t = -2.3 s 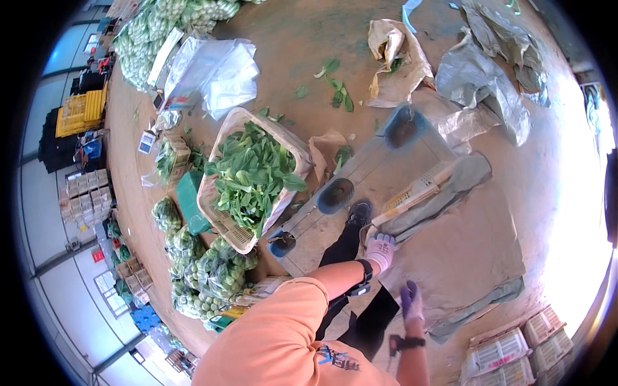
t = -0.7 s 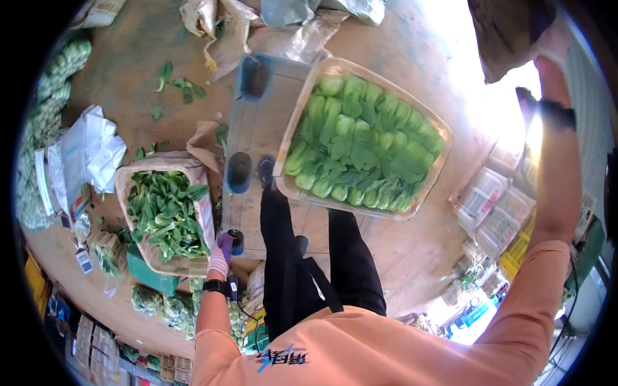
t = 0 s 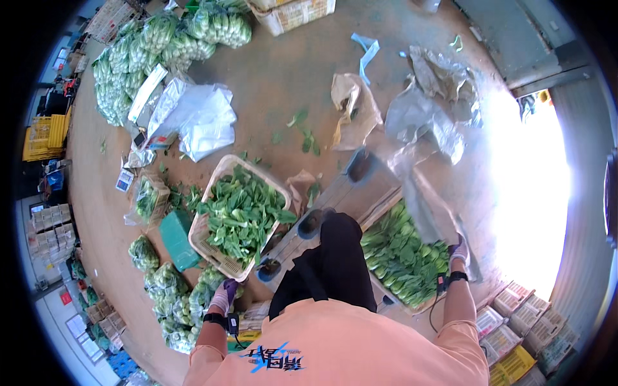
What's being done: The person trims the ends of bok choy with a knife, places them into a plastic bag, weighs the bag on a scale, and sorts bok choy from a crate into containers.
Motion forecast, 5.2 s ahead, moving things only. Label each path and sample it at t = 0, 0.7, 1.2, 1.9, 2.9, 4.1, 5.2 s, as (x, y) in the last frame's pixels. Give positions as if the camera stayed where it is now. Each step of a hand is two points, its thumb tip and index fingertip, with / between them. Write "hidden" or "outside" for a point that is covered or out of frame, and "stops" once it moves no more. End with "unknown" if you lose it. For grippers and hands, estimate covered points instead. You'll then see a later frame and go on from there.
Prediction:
brown paper cover sheet: (427, 201) (375, 122) stops
stack of plastic bags: (198, 118) (198, 118) (198, 118) (195, 117) (196, 111) (131, 104) (140, 95)
wooden-handled knife: hidden hidden hidden (143, 135) (143, 135) hidden (133, 126)
left hand: (234, 280)/(236, 281) (244, 253)/(248, 258) (164, 237)/(164, 244) (211, 146)/(213, 163) (202, 130)/(205, 125) (149, 106)/(150, 103) (135, 126)/(136, 127)
right hand: (456, 235)/(456, 232) (436, 116)/(435, 119) (341, 61)/(350, 59) (221, 86)/(221, 80) (212, 98)/(218, 100) (148, 95)/(147, 91) (150, 92)/(153, 86)

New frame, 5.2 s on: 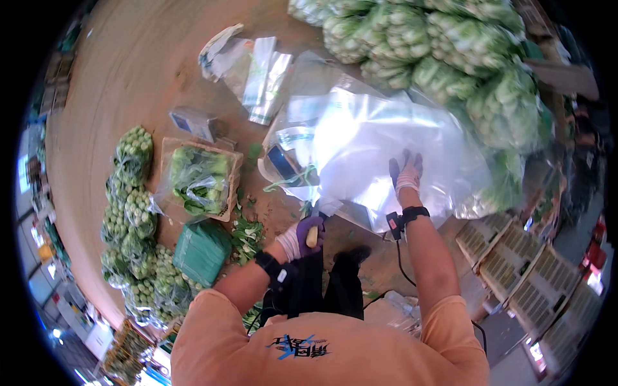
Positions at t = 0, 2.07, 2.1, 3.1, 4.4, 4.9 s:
stack of plastic bags: (386, 154) hidden hidden (371, 206) stops
wooden-handled knife: (318, 218) (283, 356) (284, 354) hidden (301, 349) (313, 376)
beige crate of whole bok choy: hidden outside outside (313, 376) (321, 371) (321, 371)
bok choy head: hidden hidden hidden (313, 360) (319, 356) (327, 379)
left hand: (319, 219)/(318, 226) outside outside (325, 360)/(326, 358) (320, 356)/(316, 353) (329, 379)/(320, 377)
right hand: (392, 161)/(405, 151) (293, 360)/(295, 357) (295, 358)/(297, 355) (328, 361)/(332, 358) (310, 360)/(310, 357) (323, 384)/(321, 379)

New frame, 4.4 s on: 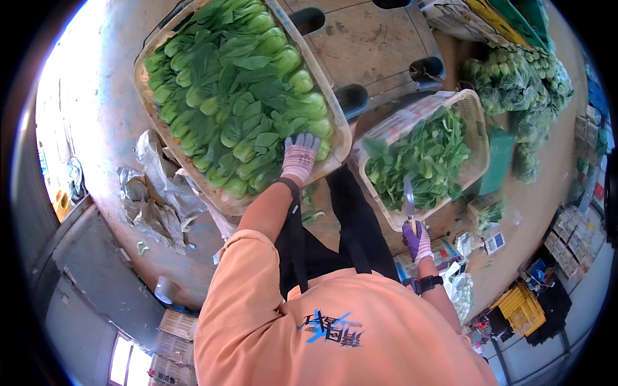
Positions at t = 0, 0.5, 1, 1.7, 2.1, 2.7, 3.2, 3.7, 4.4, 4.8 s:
wooden-handled knife: (410, 205) (392, 231) (409, 294) (439, 246) (478, 241) (472, 267) (495, 241) (472, 258) (500, 256) (501, 269)
bok choy head: (311, 147) (307, 201) (402, 310) (453, 296) (461, 273) (469, 291) (472, 311) (456, 303) (482, 296) (483, 314)
left hand: (312, 151)/(315, 139) (306, 205)/(302, 164) (394, 310)/(419, 275) (434, 293)/(446, 268) (446, 259)/(452, 230) (456, 283)/(467, 252) (464, 289)/(466, 268) (460, 253)/(453, 256) (450, 270)/(457, 250) (471, 278)/(474, 251)
right hand: (405, 225)/(406, 225) (379, 254)/(376, 240) (412, 310)/(420, 293) (440, 260)/(440, 256) (455, 263)/(461, 241) (460, 276)/(471, 258) (478, 264)/(473, 252) (466, 262)/(464, 252) (479, 274)/(474, 259) (482, 291)/(474, 269)

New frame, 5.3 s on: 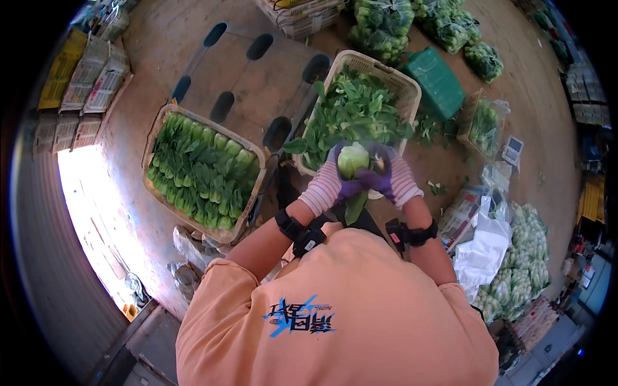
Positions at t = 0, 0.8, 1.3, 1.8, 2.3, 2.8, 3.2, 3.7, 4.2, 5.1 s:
wooden-handled knife: (378, 154) (333, 166) (326, 166) (326, 161) (314, 156) (315, 161) (278, 156) (308, 166) (359, 170) (359, 139)
bok choy head: (353, 172) (245, 185) stops
bok choy head: hidden (235, 153) (235, 153) (222, 150) (222, 149) (225, 155) (240, 164) (300, 166) (327, 173) (344, 186)
left hand: (366, 182)/(348, 149) (260, 182)/(252, 177) (249, 150)/(235, 144) (241, 168)/(231, 150) (236, 160)/(229, 147) (242, 167)/(232, 152) (244, 170)/(236, 149) (309, 173)/(303, 155) (335, 187)/(327, 155) (339, 173)/(347, 159)
right hand: (362, 171)/(370, 146) (334, 180)/(339, 175) (322, 175)/(329, 171) (325, 178)/(330, 173) (312, 171)/(315, 164) (314, 175)/(317, 169) (278, 166)/(275, 149) (329, 170)/(322, 155) (370, 175)/(372, 172) (359, 169)/(356, 162)

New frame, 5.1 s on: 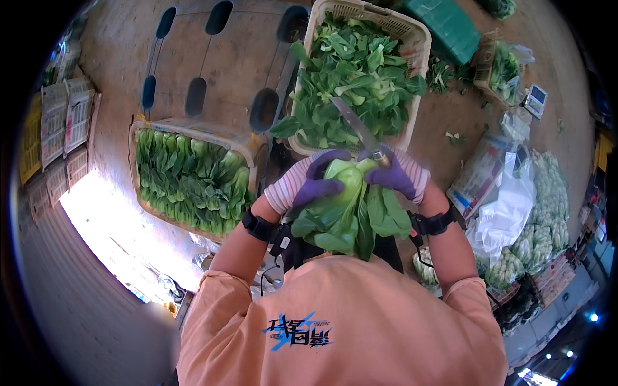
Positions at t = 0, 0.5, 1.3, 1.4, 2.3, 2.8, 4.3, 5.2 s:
wooden-handled knife: (361, 130) (346, 132) (372, 141) (389, 135) (369, 150) (364, 131) (304, 137) (237, 151)
bok choy head: (350, 198) (344, 184) (372, 206) (378, 204) (335, 194) (357, 191) (224, 178) (224, 178)
bok choy head: hidden hidden hidden hidden hidden hidden (191, 145) (176, 170)
left hand: (340, 189)/(348, 159) (344, 179)/(336, 148) (316, 152)/(321, 145) (310, 142)/(302, 121) (349, 196)/(333, 166) (327, 158)/(334, 149) (200, 138)/(184, 140) (185, 170)/(167, 158)
right hand: (367, 176)/(361, 161) (346, 177)/(345, 143) (383, 197)/(364, 162) (391, 197)/(371, 154) (379, 164)/(380, 153) (363, 173)/(350, 151) (301, 159)/(309, 153) (238, 159)/(231, 145)

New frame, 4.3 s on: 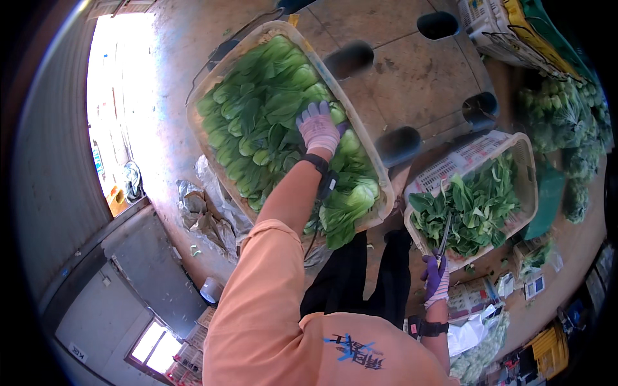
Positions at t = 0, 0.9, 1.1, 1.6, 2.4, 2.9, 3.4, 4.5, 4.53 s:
wooden-handled knife: (444, 241) (429, 239) (408, 241) (481, 277) (484, 302) (491, 297) (498, 312) (480, 257) (476, 253)
bok choy head: (326, 120) (341, 175) (397, 221) (436, 280) (437, 318) (445, 314) (449, 325) (444, 275) (440, 267)
left hand: (347, 126)/(323, 105) (358, 194)/(338, 146) (407, 244)/(403, 197) (452, 305)/(459, 271) (472, 315)/(469, 308) (472, 316)/(471, 306) (476, 279)/(477, 261) (456, 290)/(459, 269) (451, 285)/(454, 259)
right hand: (431, 258)/(433, 251) (421, 243)/(428, 227) (425, 265)/(432, 243) (470, 288)/(474, 282) (463, 325)/(470, 304) (466, 317)/(476, 300) (472, 337)/(475, 306) (461, 279)/(466, 260) (462, 270)/(469, 253)

